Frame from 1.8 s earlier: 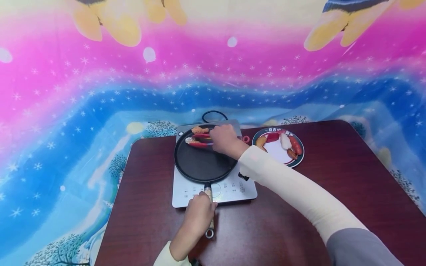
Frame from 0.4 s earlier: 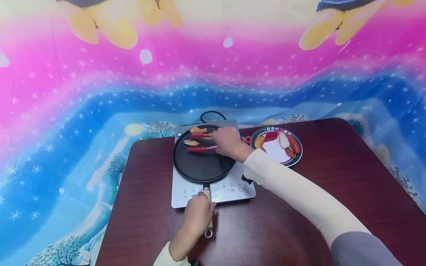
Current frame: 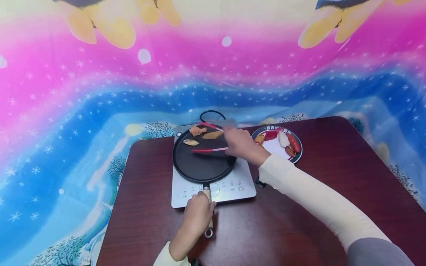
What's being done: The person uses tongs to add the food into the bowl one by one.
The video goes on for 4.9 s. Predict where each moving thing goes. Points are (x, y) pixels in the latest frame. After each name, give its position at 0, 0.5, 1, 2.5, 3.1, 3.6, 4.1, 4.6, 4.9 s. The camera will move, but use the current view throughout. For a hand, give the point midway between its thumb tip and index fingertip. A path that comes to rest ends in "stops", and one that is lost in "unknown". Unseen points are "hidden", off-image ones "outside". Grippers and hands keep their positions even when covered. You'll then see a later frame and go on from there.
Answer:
red and steel tongs: (220, 140) (261, 138) (283, 143) (290, 153) (290, 150) (291, 149) (292, 148) (291, 145) (289, 145)
white shrimp with pink tail: (284, 138) (284, 138) (284, 138) (284, 138) (284, 138) (282, 137) (281, 136) (276, 130) (273, 130)
right hand: (227, 141) (264, 142) (288, 148) (300, 161) (300, 158) (299, 159) (299, 156) (295, 155) (293, 154)

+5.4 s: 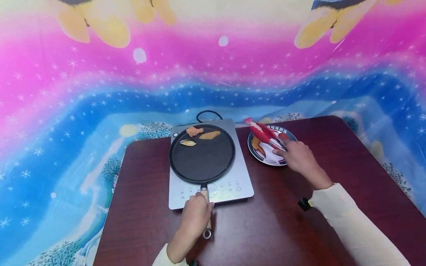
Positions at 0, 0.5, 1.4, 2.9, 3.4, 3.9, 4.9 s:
red and steel tongs: (277, 142) (260, 142) (233, 149) (209, 148) stops
white shrimp with pink tail: (256, 127) (233, 132) (207, 147) (185, 149) stops
right hand: (279, 146) (263, 147) (237, 151) (212, 151) stops

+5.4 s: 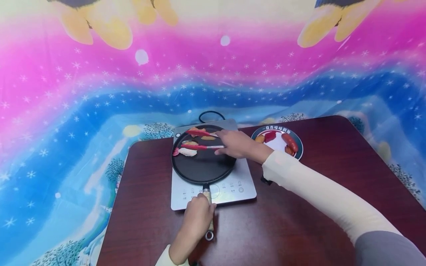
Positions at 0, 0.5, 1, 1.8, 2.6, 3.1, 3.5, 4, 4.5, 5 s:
red and steel tongs: (214, 141) (234, 141) (263, 144) (305, 150) (307, 149) (302, 150) (302, 150) (303, 150) stops
right hand: (217, 144) (237, 145) (266, 147) (309, 156) (313, 159) (309, 158) (310, 157) (309, 159) (310, 158) (312, 156)

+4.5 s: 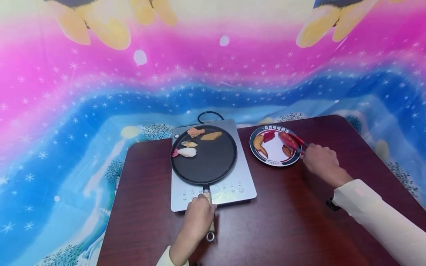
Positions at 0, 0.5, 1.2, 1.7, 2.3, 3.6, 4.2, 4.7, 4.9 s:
red and steel tongs: (304, 149) (305, 147) (296, 142) (274, 135) (250, 137) (235, 138) stops
red sausage: (288, 140) (288, 138) (276, 133) (251, 129) (227, 137) (214, 143) stops
right hand: (309, 157) (311, 155) (303, 147) (280, 139) (257, 142) (239, 137) (236, 138) stops

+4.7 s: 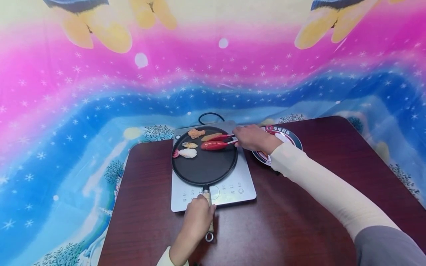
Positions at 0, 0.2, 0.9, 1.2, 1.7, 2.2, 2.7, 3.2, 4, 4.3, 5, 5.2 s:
red and steel tongs: (232, 139) (232, 139) (232, 139) (234, 139) (235, 140) (245, 134) (268, 130) (294, 134) (293, 129) (291, 128) (293, 132) (293, 132)
right hand: (236, 139) (236, 139) (235, 139) (236, 139) (237, 140) (246, 134) (269, 130) (296, 134) (298, 129) (295, 128) (297, 133) (297, 133)

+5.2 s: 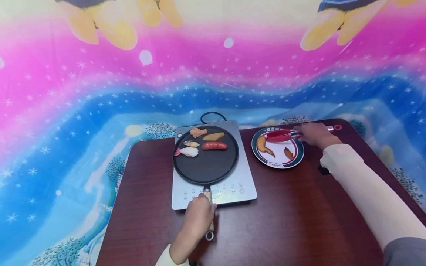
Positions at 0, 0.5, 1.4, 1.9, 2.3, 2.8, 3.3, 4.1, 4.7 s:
red and steel tongs: (296, 133) (296, 133) (299, 129) (285, 130) (268, 133) (249, 140) (234, 147) (217, 155) (212, 160)
dark red meat slice: (275, 136) (275, 136) (277, 130) (262, 130) (245, 134) (227, 142) (212, 150) (196, 158) (192, 164)
right hand: (299, 135) (301, 134) (302, 130) (288, 130) (269, 133) (253, 140) (237, 148) (220, 157) (214, 162)

